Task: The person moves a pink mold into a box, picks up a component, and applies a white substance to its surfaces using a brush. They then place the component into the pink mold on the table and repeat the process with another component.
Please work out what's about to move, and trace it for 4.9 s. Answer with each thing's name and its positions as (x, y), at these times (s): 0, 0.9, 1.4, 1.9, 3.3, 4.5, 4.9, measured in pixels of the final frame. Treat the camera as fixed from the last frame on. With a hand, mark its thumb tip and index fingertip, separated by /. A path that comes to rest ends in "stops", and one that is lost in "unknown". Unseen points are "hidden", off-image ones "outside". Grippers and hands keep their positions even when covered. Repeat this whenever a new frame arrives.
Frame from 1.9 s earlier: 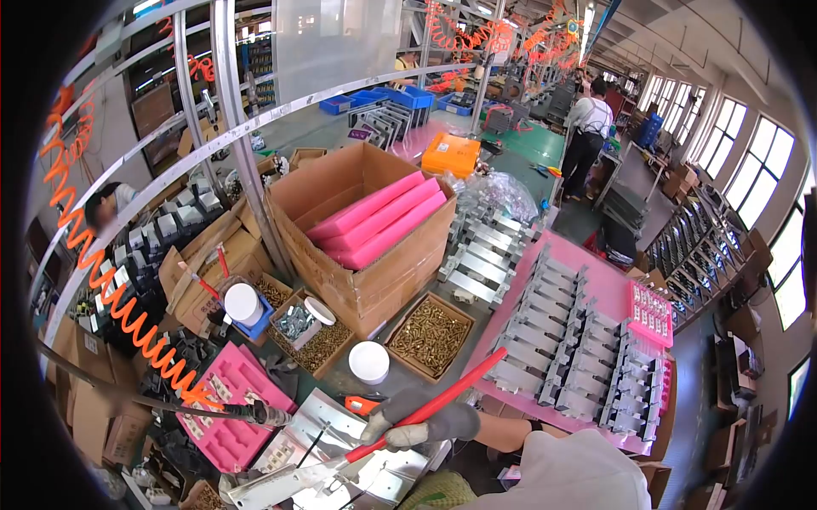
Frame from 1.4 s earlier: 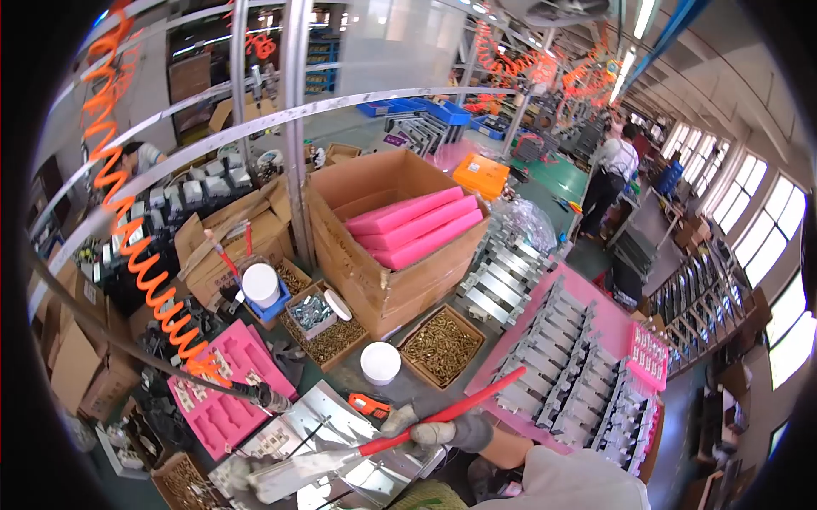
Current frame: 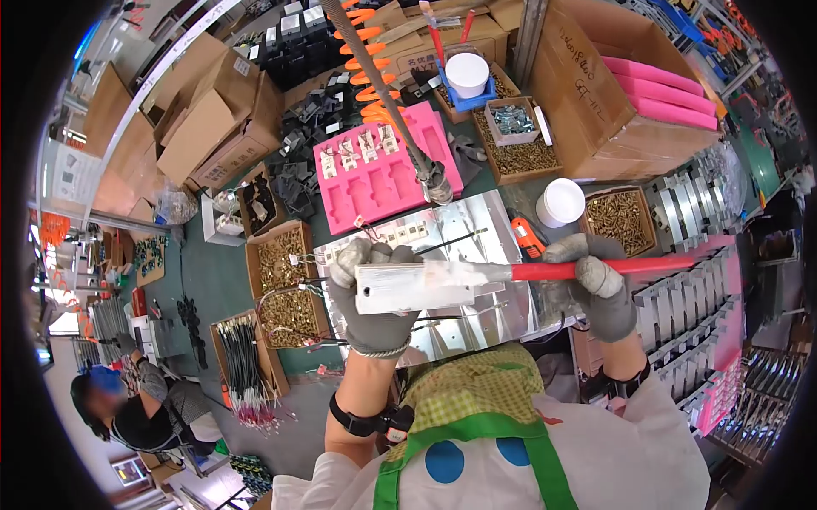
red-handled brush: (555, 270) (560, 313) (536, 305) (591, 291) (418, 268) (590, 203) (631, 207)
white rectangular power module: (411, 288) (396, 284) (403, 301) (397, 284) (398, 278) (417, 270) (417, 270)
left hand: (336, 258)/(359, 268) (320, 272)/(347, 259) (340, 273)/(363, 279) (340, 259)/(355, 278) (366, 288)/(360, 279) (418, 162)/(418, 158) (421, 161)/(412, 169)
right hand: (589, 265)/(557, 254) (577, 331)/(548, 301) (561, 315)/(534, 287) (613, 294)/(581, 277) (431, 276)/(428, 257) (587, 200)/(587, 189) (619, 192)/(611, 195)

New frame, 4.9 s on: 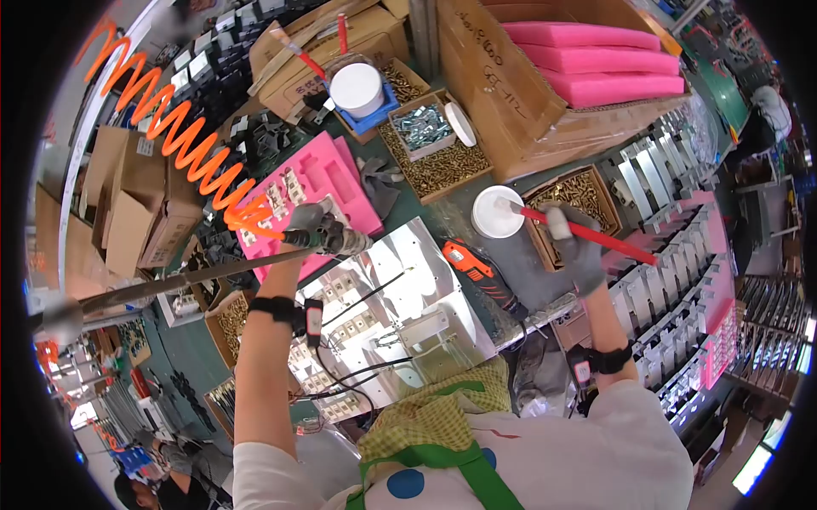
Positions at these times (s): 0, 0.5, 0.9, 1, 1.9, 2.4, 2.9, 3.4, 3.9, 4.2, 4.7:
red-handled brush: (574, 229) (561, 223) (563, 230) (561, 232) (393, 449) (425, 436) (457, 423) (384, 461) (390, 443) (403, 429) (440, 405)
white rectangular power module: (331, 210) (254, 286) (264, 352) (288, 370) (312, 421) (306, 409) (306, 410) (327, 422) (323, 430) (315, 438) (308, 422)
left hand: (329, 207)/(324, 216) (255, 286)/(258, 280) (233, 372)/(244, 345) (225, 386)/(254, 370) (265, 409)/(277, 412) (262, 405)/(276, 402) (318, 404)/(284, 397) (329, 431)/(285, 396) (335, 443)/(285, 413) (304, 438)/(288, 434) (313, 410)/(287, 406)
right hand: (556, 215)/(546, 215) (546, 218)/(539, 223) (562, 221)/(549, 223) (567, 223)/(549, 223) (410, 467)/(388, 431) (443, 455)/(416, 415) (473, 443)/(446, 402) (415, 484)/(387, 441) (411, 459)/(393, 419) (419, 434)/(394, 403) (455, 414)/(436, 387)

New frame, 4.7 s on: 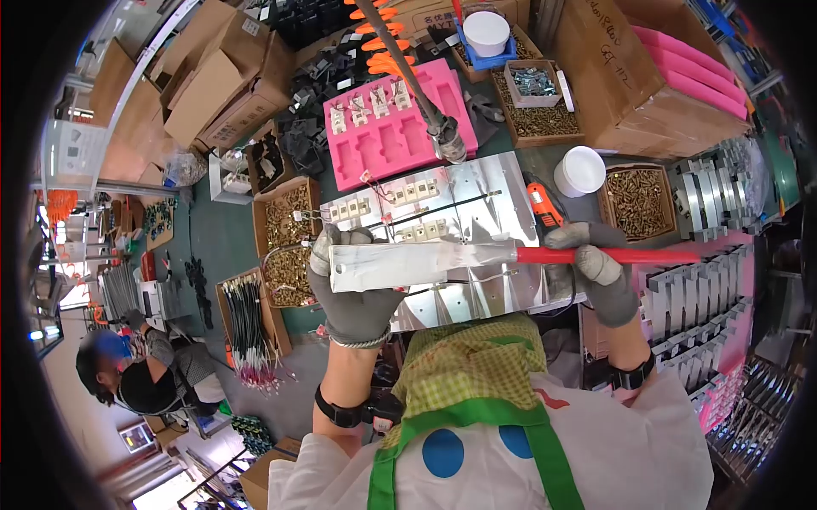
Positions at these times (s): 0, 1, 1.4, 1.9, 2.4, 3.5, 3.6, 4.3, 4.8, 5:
red-handled brush: (562, 255) (611, 279) (595, 361) (517, 357) (477, 353) (448, 314) (444, 308) (442, 263) stops
white rectangular power module: (388, 266) (481, 281) (473, 308) (418, 414) (447, 390) (412, 329) (414, 319) (423, 272) stops
left hand: (403, 251)/(376, 236) (457, 265)/(449, 258) (478, 313)/(448, 290) (364, 388)/(378, 399) (420, 389)/(402, 381) (376, 334)/(381, 330) (378, 321)/(383, 319) (391, 283)/(387, 279) (375, 277)/(383, 271) (375, 277)/(384, 273)
right hand: (584, 254)/(555, 242) (630, 292)/(604, 261) (610, 377)/(592, 337) (495, 379)/(477, 379) (475, 398)/(476, 372) (443, 331)/(439, 294) (437, 325)/(436, 296) (449, 277)/(450, 260) stops

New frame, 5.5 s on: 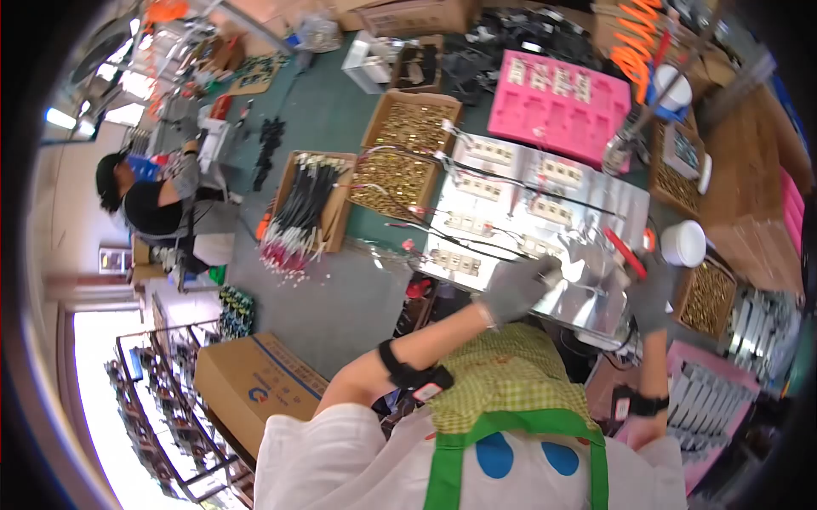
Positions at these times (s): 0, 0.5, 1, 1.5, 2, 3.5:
red-handled brush: (638, 268) (671, 338) (723, 287) (716, 291) (708, 280) (556, 394)
white rectangular power module: (617, 278) (605, 297) (570, 272) (574, 267) (595, 249) (493, 296)
left hand: (560, 278)/(558, 264) (614, 257)/(620, 284) (592, 229)/(602, 262) (599, 223)/(607, 257) (558, 217)/(577, 241) (450, 302)/(458, 276)
right hand: (620, 272)/(633, 255) (677, 310)/(689, 283) (721, 270)/(716, 269) (723, 288)/(716, 284) (730, 287)/(713, 279) (567, 411)/(562, 372)

